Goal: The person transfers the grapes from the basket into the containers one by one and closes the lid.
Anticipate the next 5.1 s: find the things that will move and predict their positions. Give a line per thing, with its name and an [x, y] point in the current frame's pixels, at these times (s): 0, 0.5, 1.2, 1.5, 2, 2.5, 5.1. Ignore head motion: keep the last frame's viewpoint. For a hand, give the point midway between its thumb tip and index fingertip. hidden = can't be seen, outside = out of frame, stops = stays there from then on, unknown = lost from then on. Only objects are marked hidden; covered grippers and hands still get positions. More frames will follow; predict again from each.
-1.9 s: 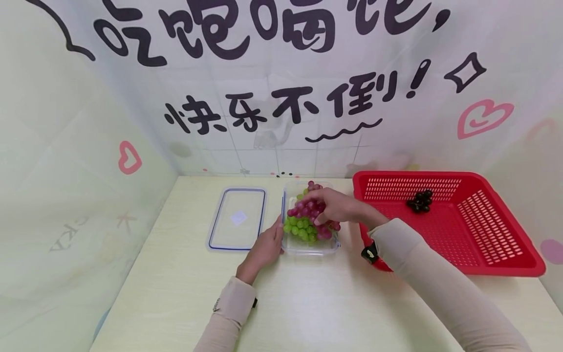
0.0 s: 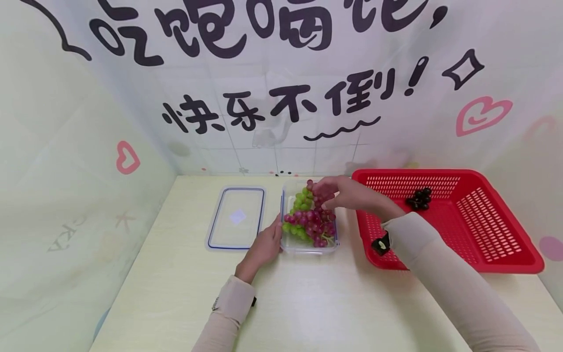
right hand: [308, 200] [328, 184] [361, 175] [370, 177] [383, 180] [392, 181] [408, 196]

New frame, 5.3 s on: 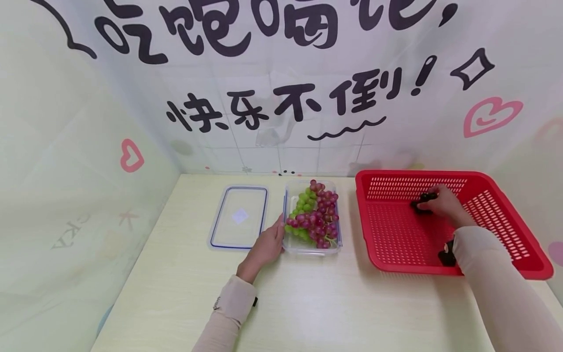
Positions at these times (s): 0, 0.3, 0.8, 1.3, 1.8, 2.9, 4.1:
small bunch of black grapes: [423, 202] [420, 204] [418, 205] [417, 201] [413, 199] [393, 182] [354, 178]
right hand: [413, 200] [408, 202] [408, 203] [405, 198] [401, 194] [384, 176] [345, 171]

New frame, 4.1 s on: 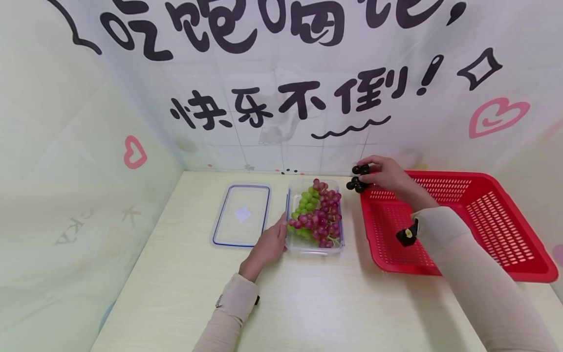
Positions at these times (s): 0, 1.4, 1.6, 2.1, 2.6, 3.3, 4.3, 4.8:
small bunch of black grapes: [359, 178] [319, 181] [315, 183] [309, 186] [303, 187] stops
right hand: [349, 171] [311, 177] [308, 178] [301, 181] [300, 183] [304, 183] [296, 183] [276, 189]

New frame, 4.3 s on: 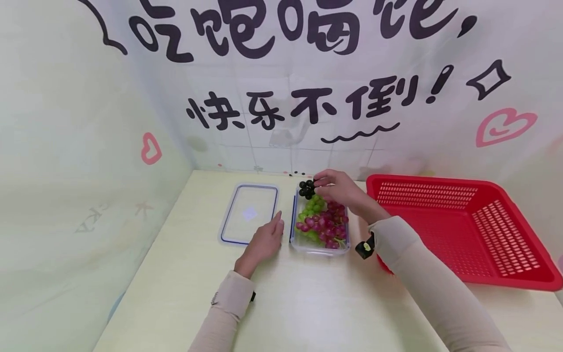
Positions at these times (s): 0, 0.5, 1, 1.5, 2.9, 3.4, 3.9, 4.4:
left hand: [274, 215] [257, 209] [238, 206] [226, 209] [219, 213] stops
right hand: [306, 184] [286, 190] [261, 201] [254, 211] [257, 213] [259, 216] stops

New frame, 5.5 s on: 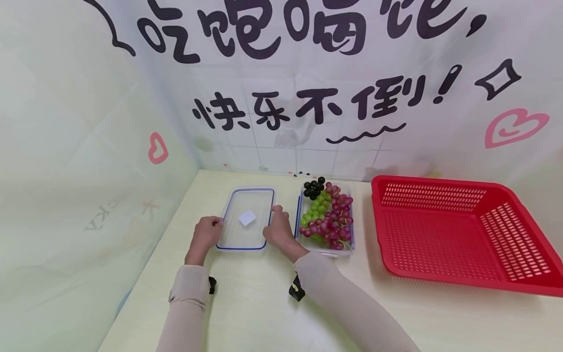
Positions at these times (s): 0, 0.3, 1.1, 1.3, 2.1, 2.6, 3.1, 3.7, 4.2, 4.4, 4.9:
clear lid with blue rim: [246, 219] [243, 213] [249, 193] [253, 189] [276, 175] [291, 170] [304, 169] [323, 171] [330, 169] stops
left hand: [214, 220] [213, 216] [215, 201] [219, 198] [240, 187] [255, 184] [268, 180] [282, 177] [289, 174] stops
right hand: [262, 219] [261, 212] [272, 194] [276, 189] [301, 177] [316, 176] [326, 176] [339, 171] [345, 171] stops

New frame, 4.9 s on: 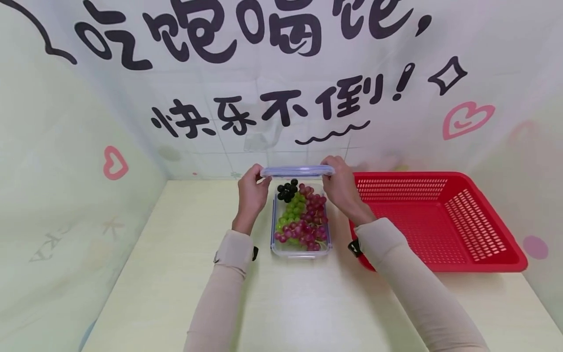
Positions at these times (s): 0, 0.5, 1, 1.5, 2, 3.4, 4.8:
clear lid with blue rim: [297, 171] [298, 174] [299, 184] [301, 193] [301, 199] [297, 211] [298, 213]
left hand: [261, 177] [263, 178] [267, 182] [276, 191] [274, 195] [270, 203] [272, 229]
right hand: [314, 172] [313, 176] [313, 186] [315, 192] [316, 185] [311, 202] [313, 205]

